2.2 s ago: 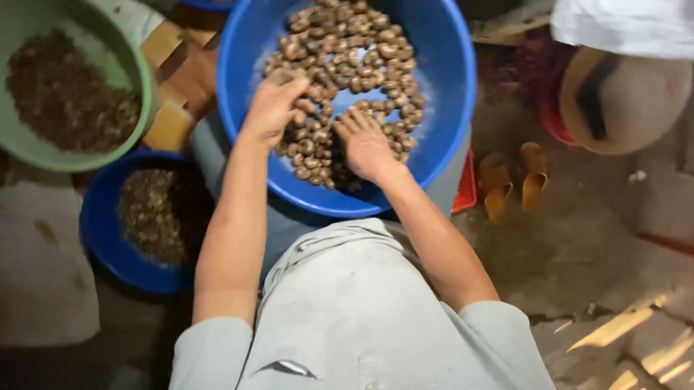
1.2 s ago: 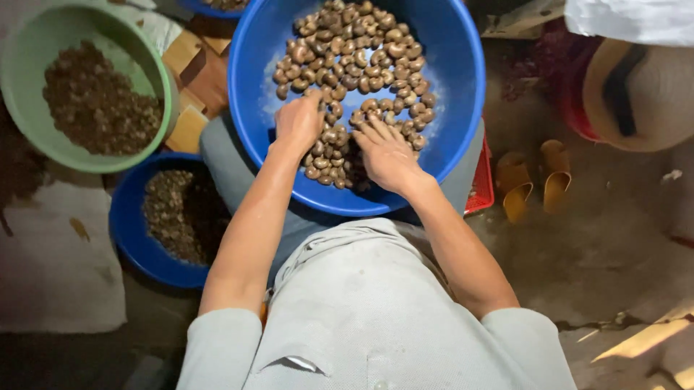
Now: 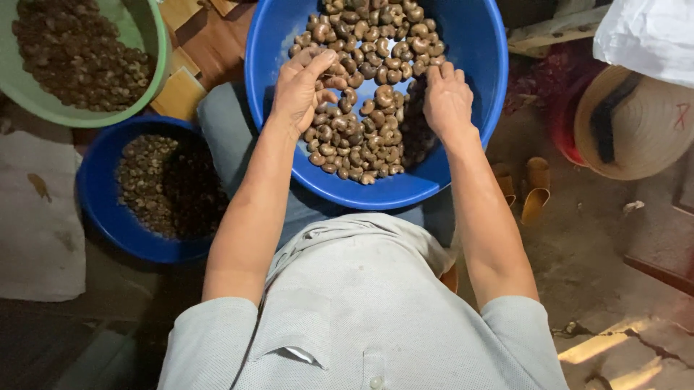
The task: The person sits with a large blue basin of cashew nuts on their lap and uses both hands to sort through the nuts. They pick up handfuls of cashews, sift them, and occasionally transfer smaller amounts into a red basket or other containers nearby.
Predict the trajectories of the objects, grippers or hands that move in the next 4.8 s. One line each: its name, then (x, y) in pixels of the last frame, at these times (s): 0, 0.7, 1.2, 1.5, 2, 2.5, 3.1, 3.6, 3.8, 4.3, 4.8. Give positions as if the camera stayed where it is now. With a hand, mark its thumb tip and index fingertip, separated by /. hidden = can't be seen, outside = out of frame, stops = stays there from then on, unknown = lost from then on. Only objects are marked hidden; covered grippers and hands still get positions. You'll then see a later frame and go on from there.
left hand: (329, 56)/(333, 54) (320, 59)/(318, 52) (331, 80)/(327, 66) (333, 91)/(330, 69) (318, 62)/(323, 53) (325, 69)/(329, 63) (299, 50)/(309, 64) (312, 49)/(323, 51) (317, 47)/(320, 47) (329, 58)/(321, 48) (329, 111)/(321, 100)
right hand: (435, 88)/(434, 70) (420, 88)/(423, 72) (393, 122)/(387, 105) (387, 124)/(384, 112) (376, 124)/(373, 101) (353, 90)/(356, 57) (332, 86)/(331, 47) (340, 126)/(343, 88) (342, 126)/(345, 87) (369, 110)/(354, 85) (352, 56)/(348, 43)

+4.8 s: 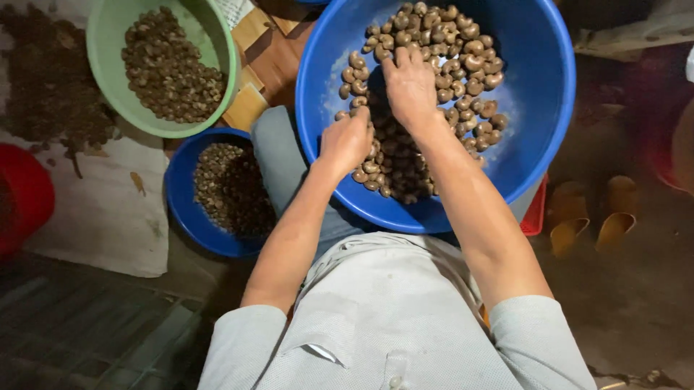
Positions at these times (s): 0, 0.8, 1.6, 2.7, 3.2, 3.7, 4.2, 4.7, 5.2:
handful of cashew nuts: hidden hidden hidden hidden (462, 118) (444, 124) (604, 199) (537, 209) hidden
left hand: (368, 129)/(361, 117) (353, 99)/(352, 90) (394, 103)/(390, 109) (381, 110)/(384, 113) (386, 106)/(388, 105) (422, 118)/(430, 108) (394, 158)/(397, 149) (401, 145)/(398, 138) (407, 156)/(405, 156)
right hand: (394, 75)/(392, 62) (508, 63)/(496, 60) (419, 103)/(425, 90) (456, 80)/(474, 68) (472, 90)/(454, 89) (467, 98)/(445, 108) (636, 185)/(617, 182) (556, 199)/(541, 198) (544, 171)/(540, 168)

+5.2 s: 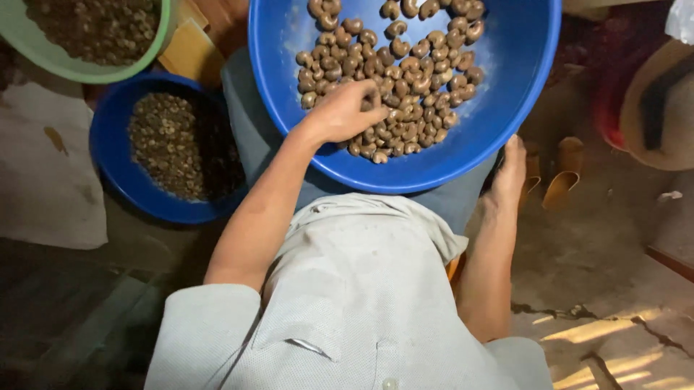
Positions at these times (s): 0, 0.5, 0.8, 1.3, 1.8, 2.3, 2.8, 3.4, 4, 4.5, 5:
left hand: (376, 110)/(374, 109) (370, 109)/(367, 109) (374, 108)/(366, 106) (367, 90)/(360, 103) (371, 132)/(363, 128) (360, 111)/(360, 107) (361, 107)/(362, 97) (388, 83)/(390, 102) (378, 90)/(387, 93) (385, 100)/(384, 96) (370, 84)/(373, 78)
right hand: (517, 129)/(513, 127) (449, 124)/(450, 114) (404, 144)/(399, 124) (428, 116)/(429, 106) (539, 84)/(508, 86) (425, 120)/(426, 115) (387, 141)/(394, 133) (397, 112)/(396, 101) (462, 67)/(472, 45) (463, 66)/(472, 9) (439, 73)/(431, 41)

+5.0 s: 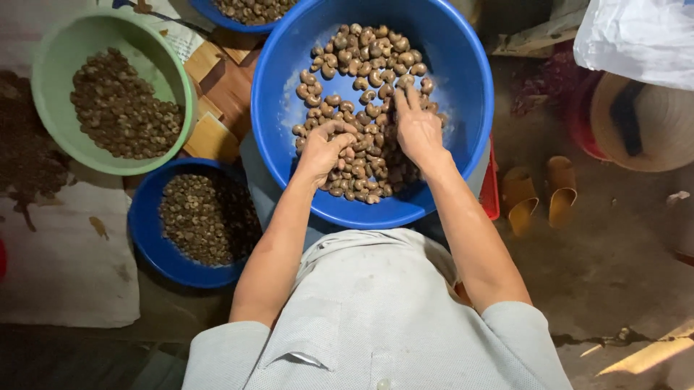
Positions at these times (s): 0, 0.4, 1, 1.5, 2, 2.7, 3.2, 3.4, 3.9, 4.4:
left hand: (349, 137)/(352, 132) (352, 136)/(355, 135) (344, 86)/(357, 50) (312, 79)/(319, 61) (330, 70)/(326, 53) (312, 102)/(325, 104) (300, 106)/(313, 104) (303, 107)/(315, 103) (307, 110)/(319, 107) (312, 108)/(324, 105)
right hand: (409, 120)/(397, 97) (402, 100)/(398, 65) (400, 136)/(386, 102) (397, 140)/(383, 104) (395, 138)/(382, 106) (368, 65)/(363, 51) (401, 47)/(388, 44) (378, 35)/(376, 35) (366, 54)/(371, 44) (375, 67)/(378, 54)

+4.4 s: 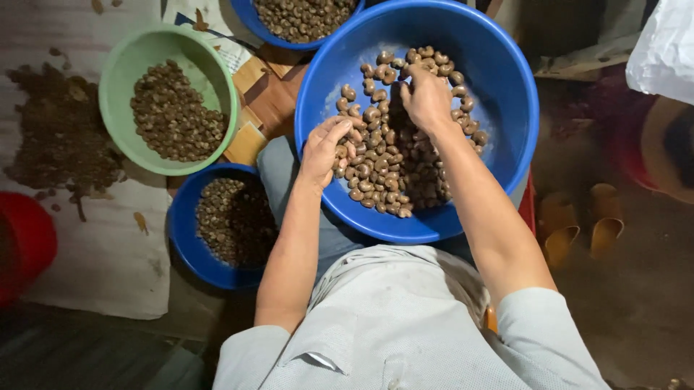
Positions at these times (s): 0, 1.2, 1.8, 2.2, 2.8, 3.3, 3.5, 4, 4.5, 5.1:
handful of cashew nuts: (345, 148) (351, 148) hidden hidden (366, 125) (345, 134) stops
left hand: (346, 124)/(356, 122) (353, 125)/(361, 126) (387, 93)/(388, 91) (396, 83)/(400, 71) (375, 107)/(377, 105) (344, 110)/(352, 114) (347, 110)/(356, 112) stops
right hand: (407, 88)/(411, 75) (416, 70)/(419, 52) (432, 162)/(438, 160) (437, 182)/(441, 173) (424, 107)/(418, 78) (413, 111)/(409, 85) (430, 128)/(433, 113) (445, 111)/(449, 98) (434, 97)/(446, 73) (432, 61)/(426, 72)

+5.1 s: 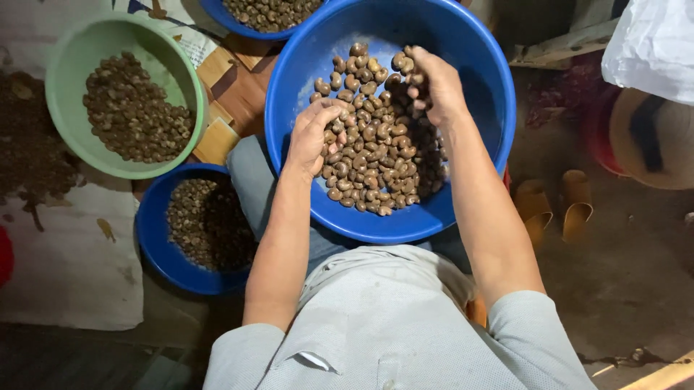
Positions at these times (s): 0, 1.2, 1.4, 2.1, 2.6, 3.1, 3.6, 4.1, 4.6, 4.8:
handful of cashew nuts: (334, 131) (366, 159) (368, 173) (521, 181) (496, 216) hidden hidden hidden hidden hidden
left hand: (336, 109)/(343, 107) (379, 149)/(381, 143) (385, 165)/(393, 164) (307, 157)/(299, 144) (312, 156)/(299, 134) (313, 152)/(304, 133) (298, 153)/(296, 145) (298, 151)/(297, 145) (318, 156)/(316, 140) (346, 160)/(358, 127)
right hand: (418, 54)/(411, 66) (370, 146)/(356, 152) (372, 144)/(358, 152) (550, 162)/(525, 160) (515, 203)/(505, 205) (517, 175)/(522, 175) (387, 175)/(383, 151) (362, 174)/(356, 136) (390, 204)/(391, 176) (404, 202)/(407, 175)

